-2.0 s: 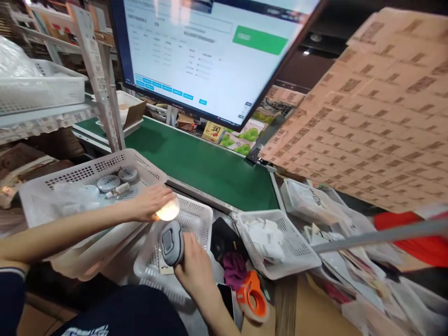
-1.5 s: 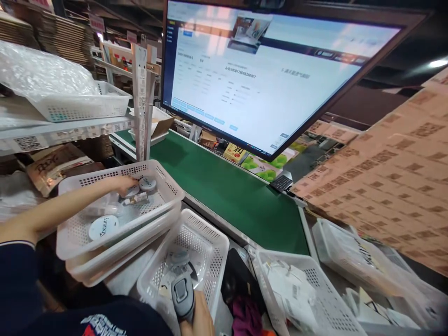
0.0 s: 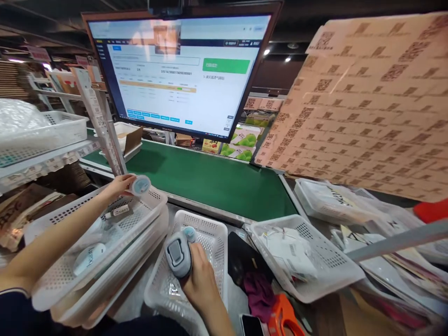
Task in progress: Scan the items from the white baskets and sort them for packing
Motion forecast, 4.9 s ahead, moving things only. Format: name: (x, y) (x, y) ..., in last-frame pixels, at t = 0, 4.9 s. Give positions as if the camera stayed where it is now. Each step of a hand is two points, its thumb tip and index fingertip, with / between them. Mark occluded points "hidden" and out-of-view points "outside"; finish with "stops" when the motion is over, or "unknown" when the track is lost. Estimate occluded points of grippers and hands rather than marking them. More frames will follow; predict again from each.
small round blue-lidded jar: (141, 186) (187, 242)

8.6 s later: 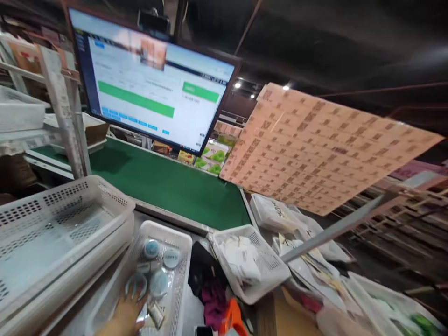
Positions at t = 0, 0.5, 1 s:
round white tub with logo: (137, 285) (134, 280) (129, 306)
left hand: outside/(174, 301) (132, 310)/(143, 289) (133, 269)/(141, 258)

